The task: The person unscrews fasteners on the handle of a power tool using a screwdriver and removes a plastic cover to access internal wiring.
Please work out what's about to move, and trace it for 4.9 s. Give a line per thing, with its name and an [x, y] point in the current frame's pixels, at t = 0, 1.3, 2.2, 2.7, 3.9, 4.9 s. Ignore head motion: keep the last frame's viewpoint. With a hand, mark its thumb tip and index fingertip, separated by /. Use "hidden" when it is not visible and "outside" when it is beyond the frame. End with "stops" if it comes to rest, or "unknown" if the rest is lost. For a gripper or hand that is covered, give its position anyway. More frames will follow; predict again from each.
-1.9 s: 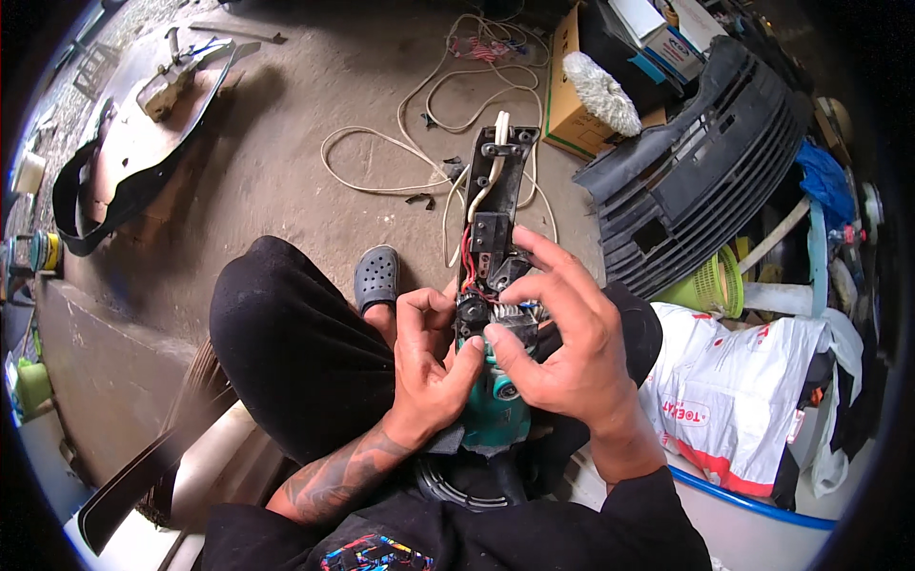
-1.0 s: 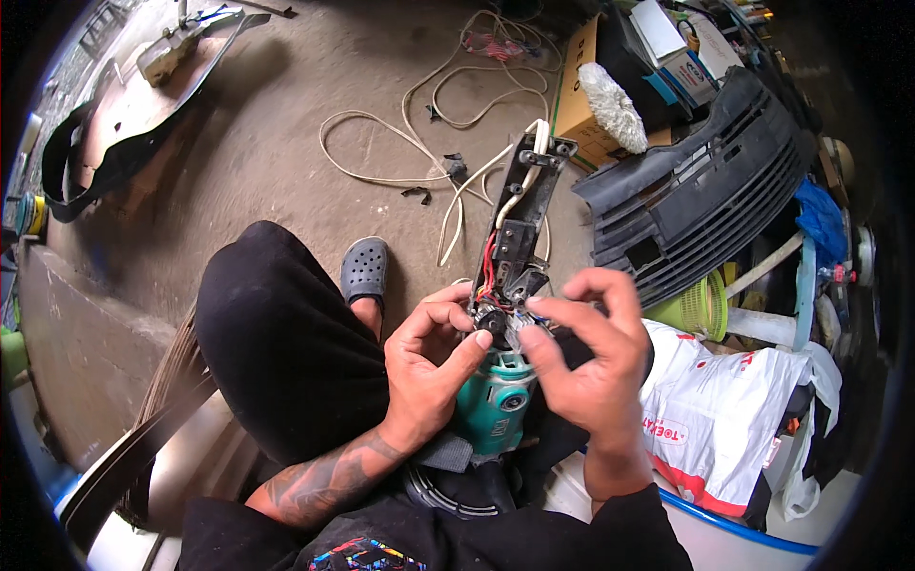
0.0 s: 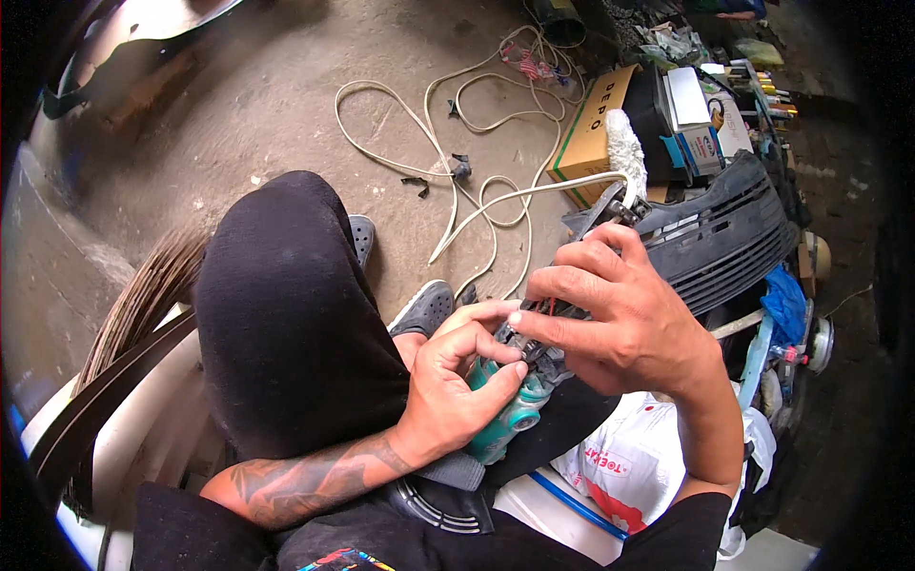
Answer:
left hand: [524, 371]/[517, 361] [510, 367]/[515, 355] [507, 363]/[504, 360] [492, 335]/[493, 326] [528, 384]/[505, 339] [519, 366]/[492, 323]
right hand: [565, 345]/[549, 328] [557, 390]/[576, 355] [574, 361]/[570, 344] [555, 361]/[544, 345] [690, 270]/[698, 254] [545, 342]/[553, 332]

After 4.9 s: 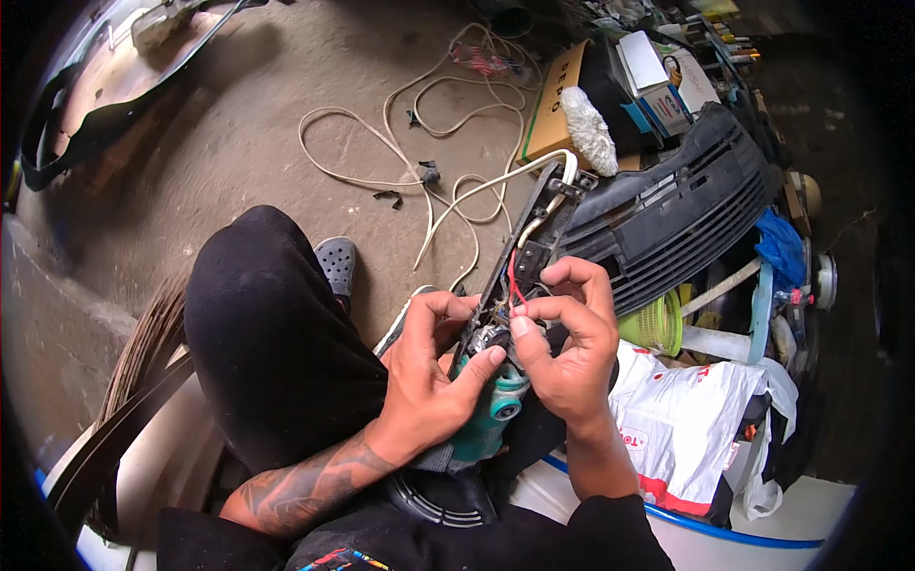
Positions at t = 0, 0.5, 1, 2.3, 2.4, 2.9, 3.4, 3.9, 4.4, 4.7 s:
left hand: [498, 351]/[463, 313] [513, 359]/[471, 318] [508, 360]/[479, 329] [494, 348]/[490, 300] [500, 349]/[497, 300] [493, 349]/[484, 298] [477, 341]/[477, 294] [482, 352]/[475, 323] [473, 353]/[468, 316] [467, 350]/[464, 302]
right hand: [516, 324]/[523, 312] [544, 325]/[542, 319] [539, 327]/[539, 318] [517, 371]/[545, 355] [519, 372]/[549, 357] [515, 361]/[542, 347] [521, 362]/[539, 337] [509, 328]/[510, 298] [524, 332]/[528, 292] [502, 325]/[518, 292]

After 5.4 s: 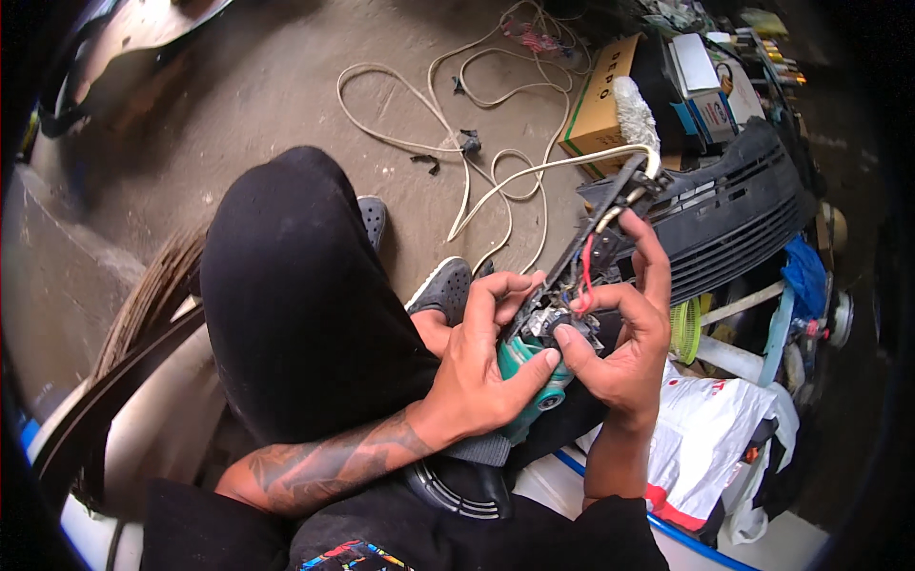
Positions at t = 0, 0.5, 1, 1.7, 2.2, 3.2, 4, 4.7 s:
teal power tool with black handle: [540, 347] [535, 340] [527, 326] [523, 325] [511, 340] [493, 331] [553, 344] [562, 349]
left hand: [545, 343]/[515, 284] [509, 322]/[504, 286] [501, 293]/[493, 261] [508, 278]/[531, 264] [502, 315]/[503, 267] [469, 308]/[476, 256] [537, 322]/[531, 267] [541, 332]/[539, 267]
right hand: [566, 331]/[581, 309] [576, 358]/[588, 330] [570, 325]/[580, 309] [569, 330]/[578, 311] [545, 348]/[537, 281] [547, 312]/[538, 278] [575, 334]/[619, 248] [589, 358]/[604, 334]

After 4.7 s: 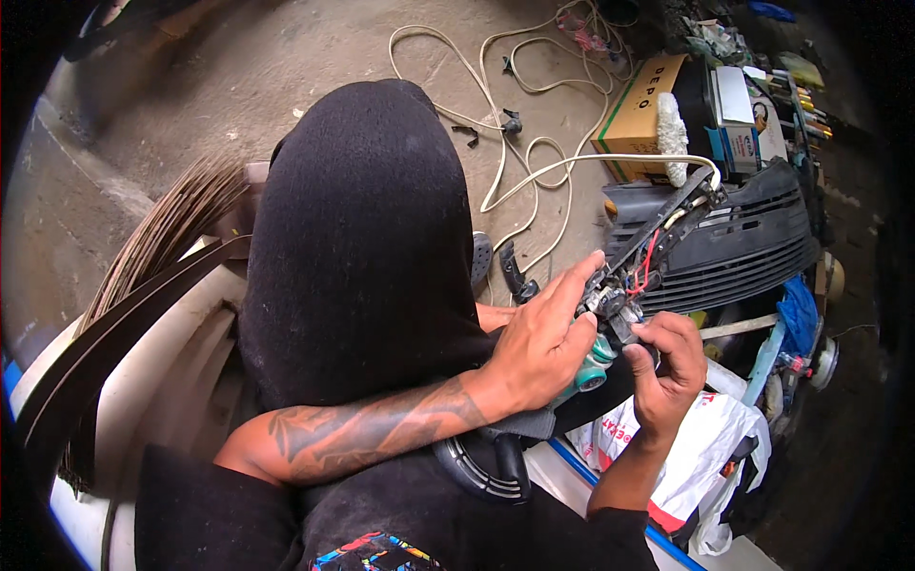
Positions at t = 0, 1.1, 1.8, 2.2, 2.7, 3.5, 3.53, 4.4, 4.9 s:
teal power tool with black handle: [600, 335] [581, 340] [591, 341] [588, 339] [591, 337] [576, 331] [582, 332] [585, 336] [577, 330]
left hand: [587, 316]/[590, 254] [579, 298]/[571, 260] [576, 299]/[557, 259] [572, 296]/[566, 266] [581, 298]/[567, 279] [570, 285]/[575, 256] [572, 283]/[577, 256] [589, 301]/[584, 261] [572, 293]/[567, 256]
right hand: [621, 348]/[638, 328] [612, 310]/[622, 269] [621, 280]/[633, 269] [626, 289]/[627, 278] [624, 291]/[633, 274] [603, 332]/[639, 301] [598, 334]/[633, 306] [619, 337]/[607, 277] [609, 321]/[593, 284]

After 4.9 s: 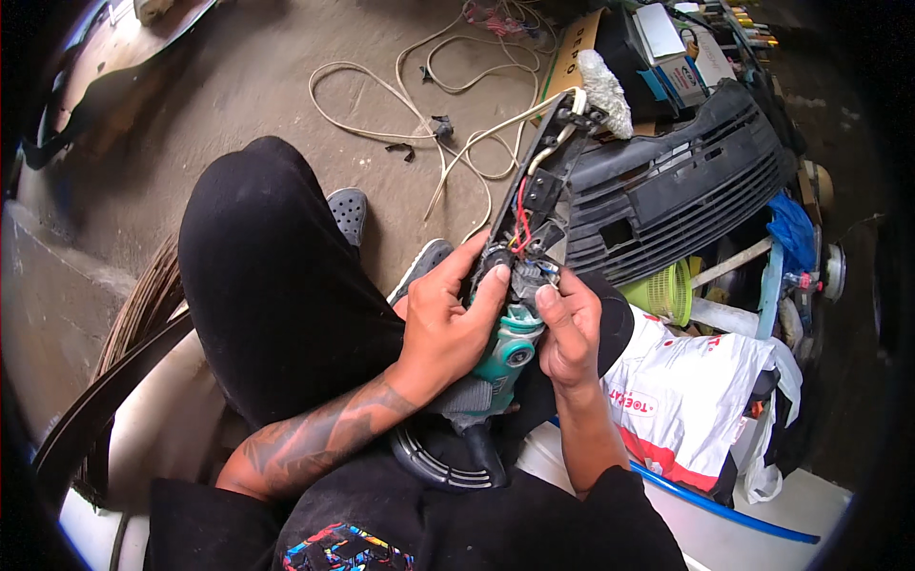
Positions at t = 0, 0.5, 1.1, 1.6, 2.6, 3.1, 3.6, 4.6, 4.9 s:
teal power tool with black handle: [518, 307] [486, 294] [479, 292] [492, 297] [490, 299] [484, 302] [482, 299] [496, 301] [493, 306]
left hand: [500, 272]/[491, 238] [465, 257]/[441, 219] [454, 225]/[443, 200] [464, 248]/[479, 205] [462, 239]/[457, 217] [470, 225]/[456, 207] [438, 241]/[437, 208] [476, 287]/[465, 231] [474, 267]/[467, 230]
right hand: [545, 289]/[524, 258] [507, 271]/[490, 254] [510, 266]/[491, 253] [535, 257]/[587, 180] [531, 269]/[517, 243] [519, 278]/[508, 248] [520, 279]/[510, 246] [522, 281]/[512, 246] [515, 286]/[509, 250]

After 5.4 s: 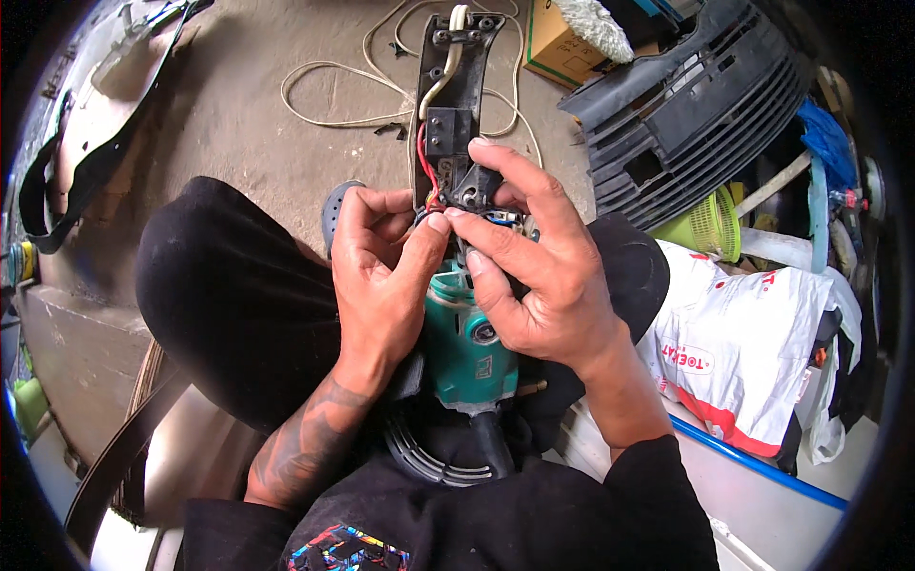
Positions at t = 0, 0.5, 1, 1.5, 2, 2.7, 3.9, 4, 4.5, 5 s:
teal power tool with black handle: [457, 278] [459, 276] [472, 269] [473, 266] [450, 270] [448, 253] [476, 269] [477, 267] [474, 269] [473, 259]
left hand: [435, 216]/[409, 203] [425, 200]/[411, 199] [437, 204]/[410, 199] [435, 202]/[412, 197] [414, 197]/[403, 167] [428, 182]/[420, 185] [428, 233]/[394, 174] [429, 231]/[394, 175] [445, 200]/[407, 161] [442, 187]/[434, 167]
right hand: [483, 258]/[464, 215] [499, 225]/[493, 196] [456, 169]/[469, 162] [455, 168]/[460, 144] [463, 314]/[449, 236] [468, 349]/[437, 302] [457, 169]/[454, 162] [460, 175]/[460, 163] [494, 188]/[493, 176] [498, 205]/[484, 190]

